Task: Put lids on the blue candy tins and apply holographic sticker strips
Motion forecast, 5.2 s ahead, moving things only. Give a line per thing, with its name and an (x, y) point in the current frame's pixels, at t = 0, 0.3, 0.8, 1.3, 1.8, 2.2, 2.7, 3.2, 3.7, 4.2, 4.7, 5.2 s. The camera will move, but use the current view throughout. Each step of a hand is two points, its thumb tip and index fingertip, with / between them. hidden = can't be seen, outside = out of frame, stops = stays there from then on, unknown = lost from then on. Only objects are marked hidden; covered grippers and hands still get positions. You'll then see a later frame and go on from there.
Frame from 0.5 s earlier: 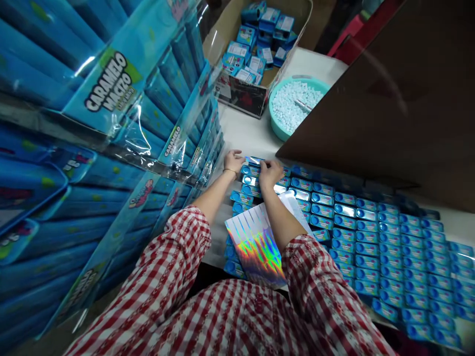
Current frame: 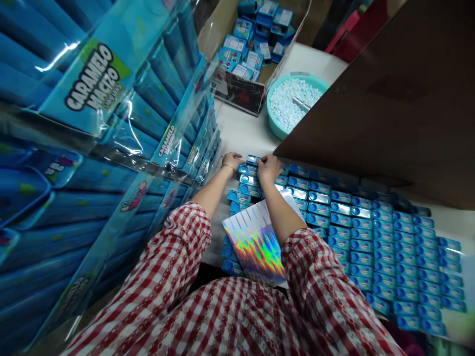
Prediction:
holographic sticker sheet: (260, 240) (271, 232) (271, 234) (272, 234) (270, 236) (269, 235) (269, 236) (269, 236) (271, 239) (263, 241) stops
holographic sticker strip: hidden hidden hidden hidden hidden hidden hidden hidden (299, 201) (260, 184) (243, 168) (244, 167)
right hand: (262, 157)/(262, 159) (290, 179)/(283, 176) (288, 195)/(282, 191) (288, 196)/(281, 189) (287, 196)/(281, 191) (288, 198)/(285, 190) (288, 194)/(284, 195) (291, 204)/(283, 198) (311, 200)/(308, 202) (269, 183)/(271, 184) (251, 168)/(250, 169) (253, 167)/(252, 165)

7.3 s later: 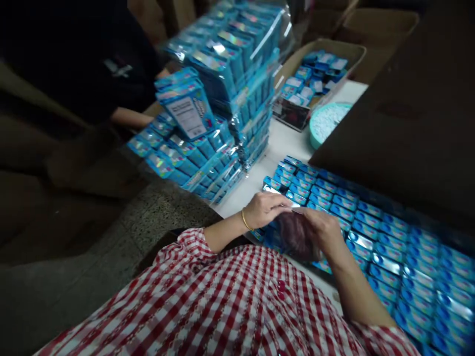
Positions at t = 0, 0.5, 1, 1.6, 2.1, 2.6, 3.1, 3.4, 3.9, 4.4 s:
holographic sticker sheet: (298, 233) (306, 228) (321, 220) (324, 218) (322, 218) (322, 218) (322, 218) (322, 218) (318, 218) (315, 224)
holographic sticker strip: hidden hidden hidden (296, 203) (279, 184) (278, 172) (279, 172) (280, 173) stops
left hand: (291, 210)/(291, 210) (278, 184)/(279, 188) (302, 197)/(299, 202) (293, 196)/(292, 200) (275, 177)/(273, 177) (274, 171)/(272, 162) (274, 169)/(274, 162) (275, 170)/(274, 164) (283, 202)/(281, 199) (285, 197)/(281, 198)
right hand: (299, 217)/(290, 210) (359, 232)/(351, 229) (323, 200)/(322, 194) (299, 209)/(295, 210) (286, 182)/(286, 186) (286, 173)/(285, 176) (286, 173)/(285, 175) (291, 175)/(290, 175) (286, 199)/(283, 196) (291, 207)/(288, 205)

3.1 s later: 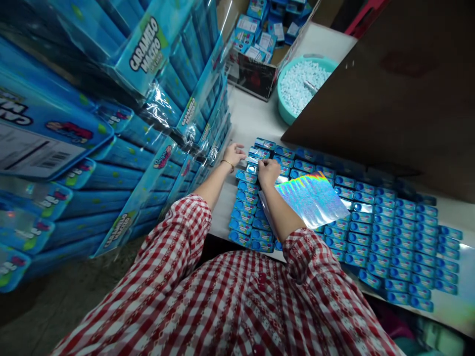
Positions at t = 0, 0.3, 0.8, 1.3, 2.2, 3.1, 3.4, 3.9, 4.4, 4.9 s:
holographic sticker sheet: (306, 202) (306, 202) (302, 204) (300, 212) (298, 216) stops
holographic sticker strip: hidden hidden hidden hidden (276, 195) (251, 168) (254, 170) (259, 171) (259, 171) hidden
holographic sticker strip: hidden hidden hidden hidden hidden hidden hidden hidden (275, 204) (262, 190)
left hand: (246, 158)/(244, 148) (247, 158)/(245, 151) (264, 196)/(261, 193) (265, 190)/(260, 191) (261, 187)/(261, 189) (245, 166)/(242, 159) (246, 166)/(244, 160) (266, 200)/(264, 201) (264, 193)/(264, 194) (252, 180)/(254, 180)
right hand: (261, 161)/(260, 162) (268, 162)/(266, 162) (267, 193)/(263, 188) (274, 201)/(270, 198) (283, 195)/(283, 198) (261, 169)/(259, 172) (265, 170)/(263, 169) (278, 195)/(273, 189) (280, 205)/(278, 206) (271, 189)/(273, 192)

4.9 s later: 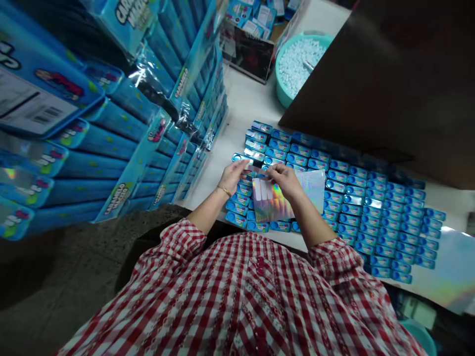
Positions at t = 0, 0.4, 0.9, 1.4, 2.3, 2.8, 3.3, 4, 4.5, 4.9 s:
holographic sticker sheet: (288, 196) (288, 196) (288, 196) (288, 196) (293, 196) (293, 196) (293, 196) (307, 202) (324, 208) (324, 205)
holographic sticker strip: (257, 170) (238, 158) (240, 159) (245, 160) (245, 160) hidden hidden hidden hidden hidden
holographic sticker strip: hidden hidden hidden hidden (266, 182) (239, 170) (240, 167) (246, 170) hidden hidden
left hand: (247, 161)/(250, 162) (231, 156)/(227, 149) (232, 158)/(228, 151) (265, 181)/(264, 183) (251, 168)/(258, 171) (233, 167)/(230, 159) (235, 163)/(233, 157) (232, 165)/(234, 165) (303, 188)/(302, 183) (303, 187)/(302, 186)
right hand: (266, 169)/(268, 173) (244, 160)/(245, 163) (250, 156)/(251, 157) (274, 179)/(271, 174) (274, 178)/(274, 182) (246, 169)/(246, 173) (248, 169)/(247, 171) (274, 175)/(268, 171) (324, 185)/(320, 177) (321, 192)/(311, 187)

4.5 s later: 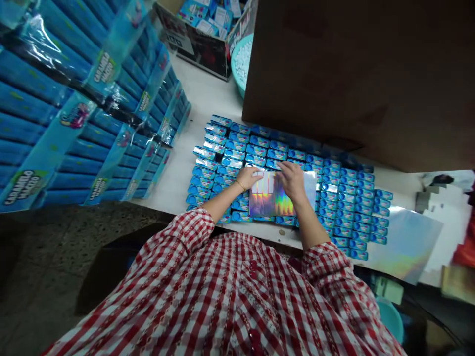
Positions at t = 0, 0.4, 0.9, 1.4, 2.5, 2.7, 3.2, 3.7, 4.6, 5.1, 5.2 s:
holographic sticker sheet: (282, 194) (285, 192) (281, 195) (281, 194) (281, 194) (281, 194) (281, 194) (280, 196) (276, 202) stops
holographic sticker strip: hidden hidden (275, 185) (213, 186) (200, 170) (200, 170) (199, 171) hidden hidden hidden hidden
holographic sticker strip: hidden hidden hidden hidden hidden hidden hidden hidden (271, 190) (202, 182) (196, 179)
left hand: (262, 177)/(262, 172) (263, 176)/(262, 175) (257, 171)/(260, 169) (205, 178)/(211, 180) (192, 168)/(188, 160) (193, 168)/(189, 161) (192, 170)/(197, 167) (237, 176)/(235, 166) (254, 175)/(258, 174) (195, 182)/(195, 175) (187, 180)/(187, 172)
right hand: (278, 171)/(276, 164) (280, 179)/(272, 175) (285, 184)/(284, 187) (218, 186)/(222, 187) (206, 171)/(207, 174) (205, 170)/(208, 174) (206, 179)/(203, 170) (280, 176)/(277, 168) (282, 191)/(282, 193) (210, 182)/(212, 184) (203, 180)/(204, 182)

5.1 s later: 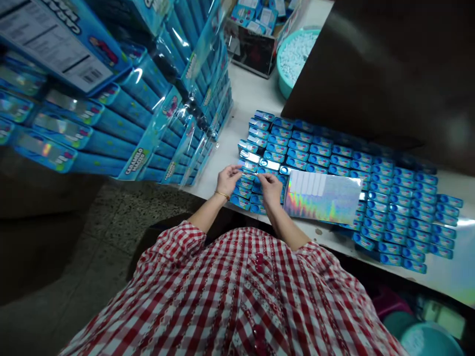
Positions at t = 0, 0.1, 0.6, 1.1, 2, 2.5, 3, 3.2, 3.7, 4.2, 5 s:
holographic sticker strip: (249, 173) (242, 170) (238, 172) (242, 172) hidden hidden hidden hidden hidden hidden hidden
holographic sticker strip: hidden hidden hidden hidden hidden (334, 191) (248, 185) (239, 182) (241, 181) (245, 182) hidden
left hand: (243, 173)/(242, 167) (234, 170)/(234, 164) (232, 169)/(232, 163) (233, 170)/(236, 168) (308, 176)/(306, 176) (313, 174)/(314, 175) (242, 184)/(240, 177) (232, 179)/(230, 171) (231, 176)/(231, 171) (238, 174)/(240, 170) (313, 179)/(309, 178)
right hand: (259, 173)/(259, 175) (251, 171)/(251, 173) (249, 174)/(247, 177) (250, 178)/(248, 174) (328, 188)/(321, 181) (348, 193)/(345, 197) (257, 183)/(256, 186) (248, 181)/(246, 184) (250, 184)/(249, 183) (270, 192)/(264, 183) (336, 191)/(329, 189)

